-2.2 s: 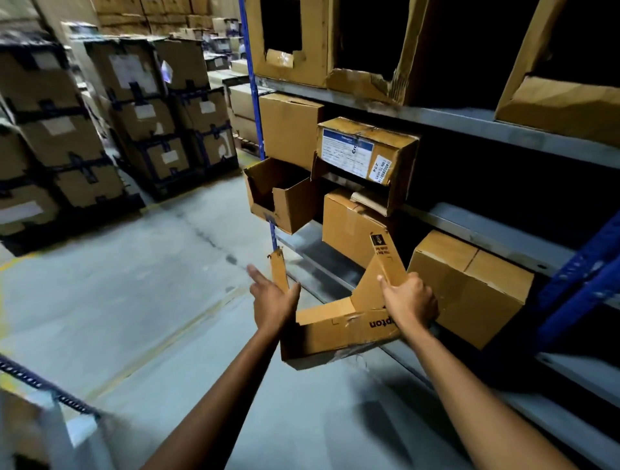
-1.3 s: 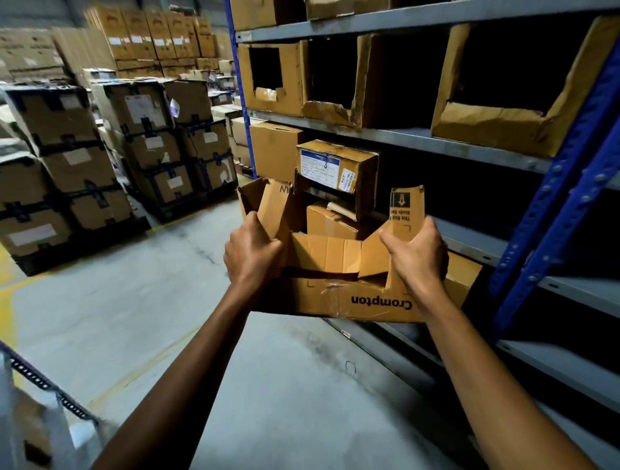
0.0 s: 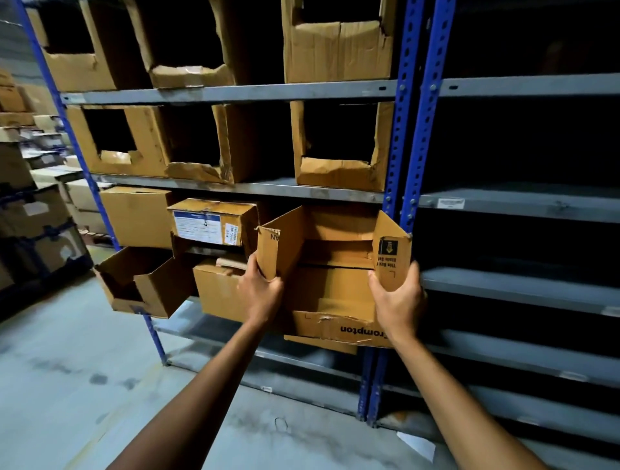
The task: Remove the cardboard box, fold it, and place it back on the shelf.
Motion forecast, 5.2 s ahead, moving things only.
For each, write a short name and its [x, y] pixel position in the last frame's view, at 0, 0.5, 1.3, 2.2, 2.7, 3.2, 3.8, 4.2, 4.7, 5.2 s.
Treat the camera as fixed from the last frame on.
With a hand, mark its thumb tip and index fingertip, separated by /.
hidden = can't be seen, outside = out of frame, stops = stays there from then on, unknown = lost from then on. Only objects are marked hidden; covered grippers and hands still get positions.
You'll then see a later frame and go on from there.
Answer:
open-front cardboard box with Crompton print: [334, 276] [325, 267] [333, 252] [342, 241] [341, 240] [340, 238] [334, 243] stops
left hand: [277, 278]/[264, 255] [294, 275]/[275, 264] [304, 258]/[297, 250] [317, 237]/[310, 236] [317, 237]/[310, 238] [315, 239]/[310, 234] [197, 219]/[196, 204] [151, 228]/[143, 210] [176, 239]/[166, 228] [185, 239]/[186, 237]
right hand: [368, 270]/[393, 265] [345, 288]/[377, 284] [352, 266]/[372, 268] [361, 241]/[378, 258] [359, 236]/[375, 261] [349, 245]/[356, 264] [228, 231]/[241, 225] [193, 236]/[208, 222] [225, 255]/[250, 240] [249, 254]/[254, 256]

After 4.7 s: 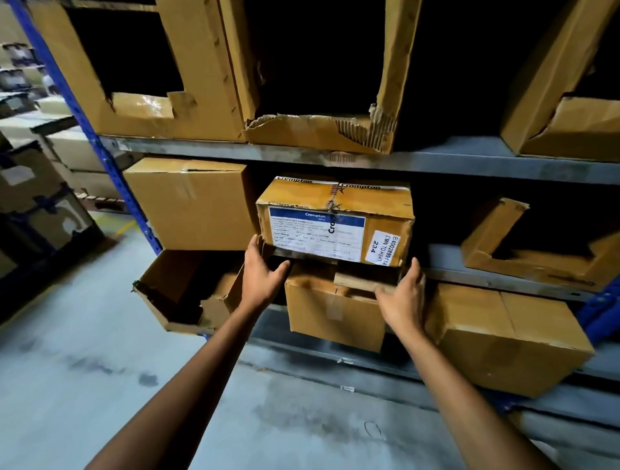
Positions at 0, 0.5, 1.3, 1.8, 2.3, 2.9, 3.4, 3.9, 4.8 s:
cardboard box with blue and white label: [334, 228] [339, 229] [364, 274] [398, 329] outside outside outside outside outside
left hand: [290, 262]/[259, 237] [278, 244]/[278, 240] [267, 323]/[275, 307] [258, 417]/[268, 382] outside unknown
right hand: [377, 285]/[417, 258] [398, 273]/[401, 273] [460, 359]/[456, 347] [538, 413]/[529, 404] outside outside outside outside [393, 443]/[394, 387]

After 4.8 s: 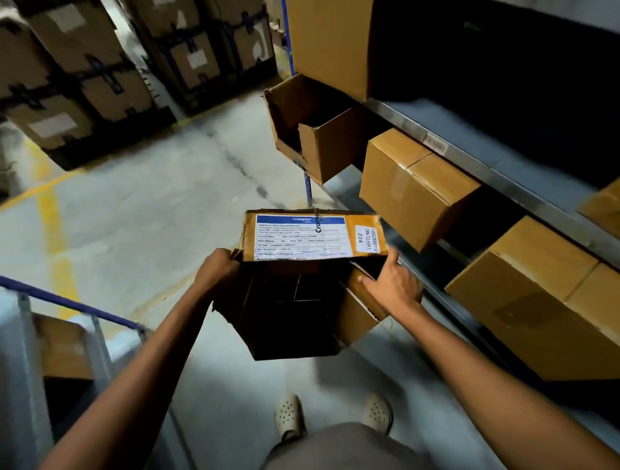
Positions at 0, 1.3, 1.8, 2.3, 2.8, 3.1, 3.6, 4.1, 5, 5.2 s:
cardboard box with blue and white label: [305, 276] [263, 348] [246, 332] [250, 302] [240, 295] [189, 340] outside [358, 295] [428, 127] [435, 115]
left hand: [238, 264]/[235, 270] [264, 245]/[259, 246] [234, 251]/[232, 217] [200, 279]/[200, 287] [153, 266]/[155, 270] [68, 264]/[67, 270] [1, 270]/outside [183, 198]/[193, 198] [354, 112]/[352, 94] [374, 92]/[370, 74]
right hand: [363, 276]/[393, 250] [264, 263]/[275, 249] [294, 271]/[302, 269] [312, 274]/[314, 285] [324, 262]/[325, 272] [341, 333]/[314, 392] unknown

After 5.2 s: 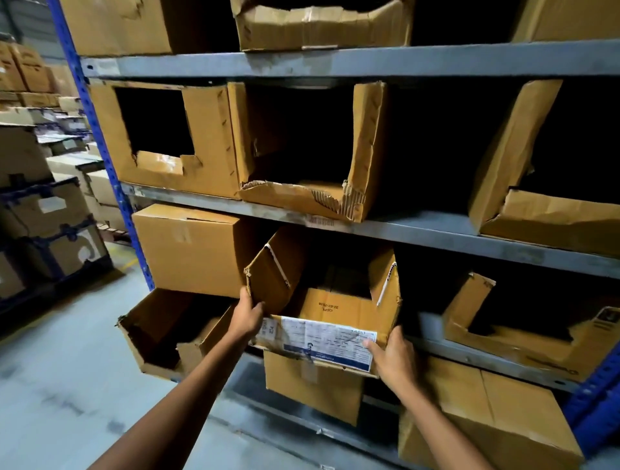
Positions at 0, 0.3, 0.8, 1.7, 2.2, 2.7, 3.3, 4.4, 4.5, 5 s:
cardboard box with blue and white label: [322, 308] [321, 289] [319, 281] [302, 272] [294, 285] stops
plain brown cardboard box: [192, 250] [192, 250] [192, 250] [192, 250] [192, 250] [192, 250] [192, 250] [186, 250] [181, 251] [158, 262]
left hand: [262, 303]/[252, 288] [269, 278]/[264, 267] [269, 268]/[267, 256] [263, 251]/[260, 242] [206, 203]/[205, 179] [114, 222]/[114, 201] [102, 235]/[100, 220] [131, 210]/[147, 222] [128, 214]/[144, 221] [84, 217]/[113, 232]
right hand: [367, 344]/[383, 342] [360, 309]/[379, 307] [360, 301]/[382, 298] [324, 282]/[358, 269] [243, 234]/[271, 207] [185, 269]/[214, 241] [170, 267]/[196, 248] [204, 228]/[237, 237] [205, 227]/[234, 239] [194, 242]/[207, 247]

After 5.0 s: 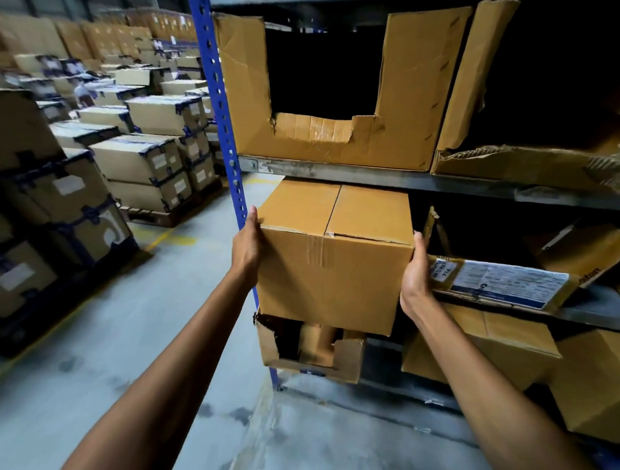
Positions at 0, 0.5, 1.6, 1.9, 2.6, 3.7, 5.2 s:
plain brown cardboard box: [332, 254] [359, 334] hidden outside outside outside outside
left hand: [251, 205]/[264, 220] [222, 325]/[241, 342] unknown
right hand: [417, 230]/[404, 234] [457, 298]/[451, 272] outside outside [447, 438]/[406, 431] outside outside

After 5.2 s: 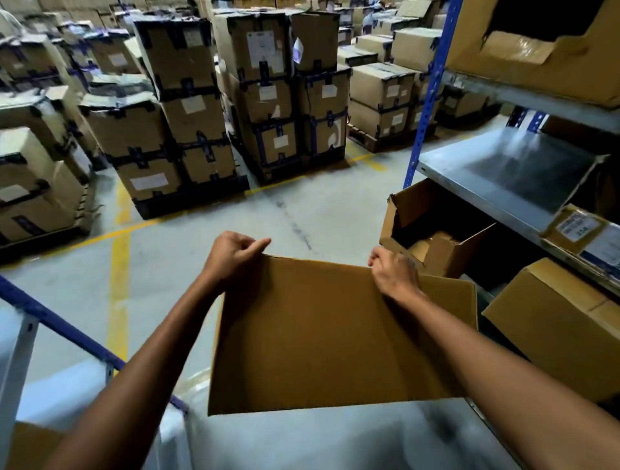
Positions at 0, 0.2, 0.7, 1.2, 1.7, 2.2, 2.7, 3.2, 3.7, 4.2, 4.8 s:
plain brown cardboard box: [334, 339] [329, 349] [345, 367] [331, 360] [338, 355] [339, 343] [358, 348] [343, 318] [391, 268] [477, 261] [419, 187]
left hand: [270, 240]/[242, 256] [256, 243]/[233, 261] [311, 280]/[289, 306] [339, 292]/[329, 284] [311, 303]/[310, 274] [289, 279]/[291, 276] [318, 280]/[307, 270] [267, 225]/[257, 203] [268, 173]/[262, 151] [368, 168]/[366, 151] [361, 122]/[362, 113]
right hand: [377, 259]/[372, 267] [385, 272]/[381, 281] [360, 284]/[368, 274] [345, 290]/[357, 301] [312, 256]/[317, 271] [394, 312]/[426, 310] [443, 322]/[449, 317] [453, 283]/[465, 273] [575, 223]/[579, 234] outside [537, 181]/[547, 187]

